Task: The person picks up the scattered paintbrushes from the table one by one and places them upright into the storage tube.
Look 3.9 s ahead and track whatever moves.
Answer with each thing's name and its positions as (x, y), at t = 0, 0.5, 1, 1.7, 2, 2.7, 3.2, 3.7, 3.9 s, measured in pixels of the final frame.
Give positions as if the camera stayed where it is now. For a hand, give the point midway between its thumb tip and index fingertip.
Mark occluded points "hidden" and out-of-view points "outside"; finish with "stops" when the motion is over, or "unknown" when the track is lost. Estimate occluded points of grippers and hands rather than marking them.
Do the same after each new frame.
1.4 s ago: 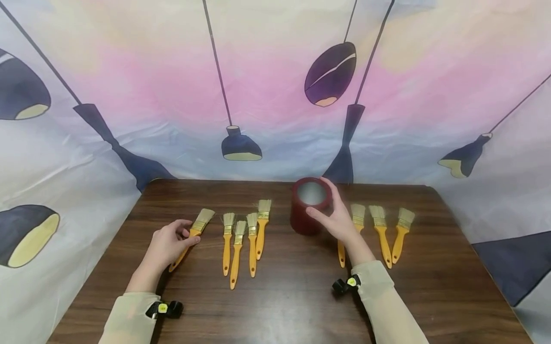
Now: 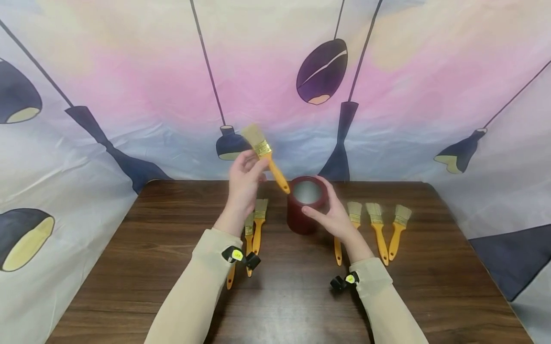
yellow-handled paintbrush: (269, 161) (301, 183) (307, 201) stops
yellow-handled paintbrush: (223, 243) (223, 243) (223, 243) (223, 243) (223, 243) (204, 231) (201, 218) (218, 194) (229, 184)
left hand: (260, 157) (292, 175) (291, 184) (218, 210) (214, 222) (200, 230) (196, 216) (212, 189) (222, 179)

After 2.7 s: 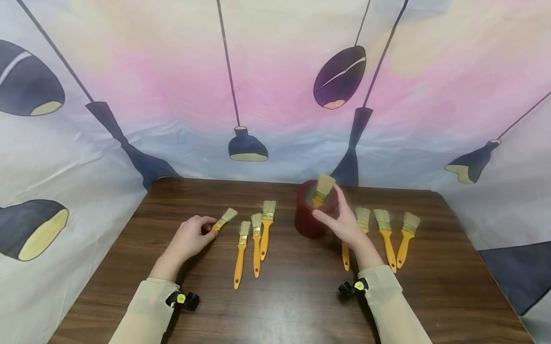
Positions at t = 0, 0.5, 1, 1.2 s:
yellow-handled paintbrush: (213, 230) (211, 217) (230, 193) (241, 184)
left hand: (209, 229) (206, 215) (224, 188) (234, 179)

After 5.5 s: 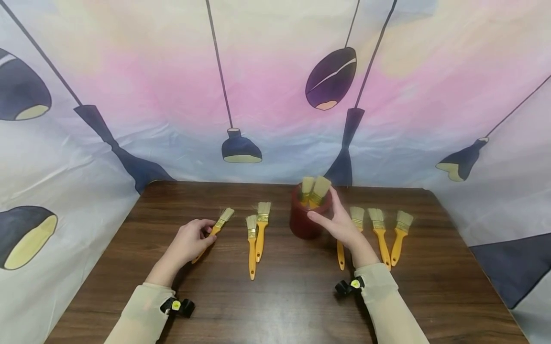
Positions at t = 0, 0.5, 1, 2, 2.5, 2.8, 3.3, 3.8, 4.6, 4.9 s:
yellow-handled paintbrush: (213, 234) (211, 236) (214, 231) (256, 168) (293, 161) (307, 171) (306, 192) (308, 202) stops
left hand: (207, 231) (207, 233) (209, 229) (250, 165) (287, 155) (301, 166) (299, 186) (300, 181) (283, 176) (260, 186)

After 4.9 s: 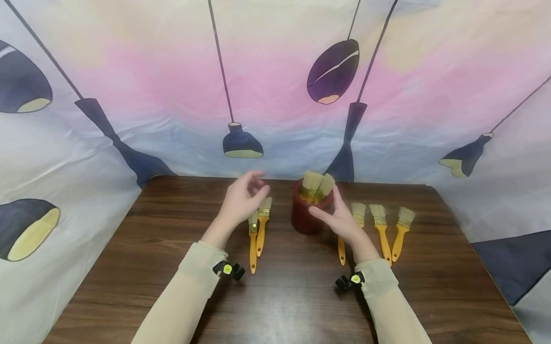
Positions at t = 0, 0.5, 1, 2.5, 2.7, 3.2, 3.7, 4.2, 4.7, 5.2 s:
yellow-handled paintbrush: (253, 242) (253, 242) (253, 241) (229, 212) (230, 207) (258, 172) (296, 158) (316, 186) (314, 198) (313, 198)
left hand: (261, 181) (246, 224) (244, 234) (222, 210) (223, 203) (251, 168) (288, 151) (312, 180) (308, 182) (304, 177)

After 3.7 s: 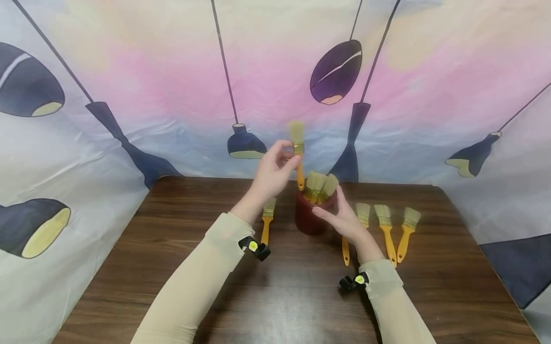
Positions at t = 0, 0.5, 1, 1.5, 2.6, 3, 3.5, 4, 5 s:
yellow-handled paintbrush: (300, 159) (320, 187) (318, 198) (316, 198) hidden hidden hidden hidden hidden
yellow-handled paintbrush: (267, 225) (267, 225) (267, 225) (267, 225) (267, 225) (266, 225) (262, 223) (258, 222) (254, 196)
left hand: (291, 152) (315, 180) (311, 182) (307, 177) (258, 211) (262, 218) (257, 219) (253, 218) (246, 193)

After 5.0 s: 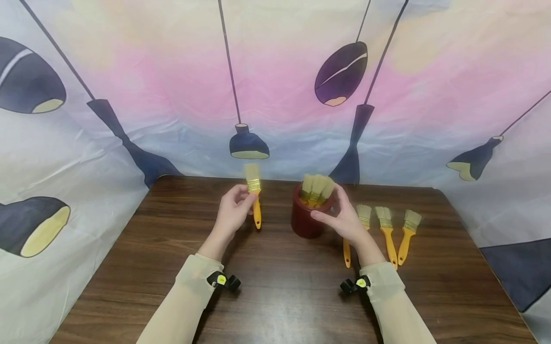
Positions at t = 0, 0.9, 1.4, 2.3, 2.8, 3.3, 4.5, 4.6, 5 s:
dark red storage tube: (312, 208) (307, 208) (307, 208) (303, 208) (295, 210) (294, 210) (294, 206) stops
yellow-handled paintbrush: (256, 197) (298, 167) (307, 200) (302, 203) hidden hidden hidden hidden hidden
left hand: (248, 193) (286, 159) (295, 189) (282, 185) (285, 195) (286, 197) (283, 192) stops
right hand: (313, 198) (311, 198) (312, 197) (311, 197) (302, 199) (305, 200) (408, 224) (408, 226) (407, 231)

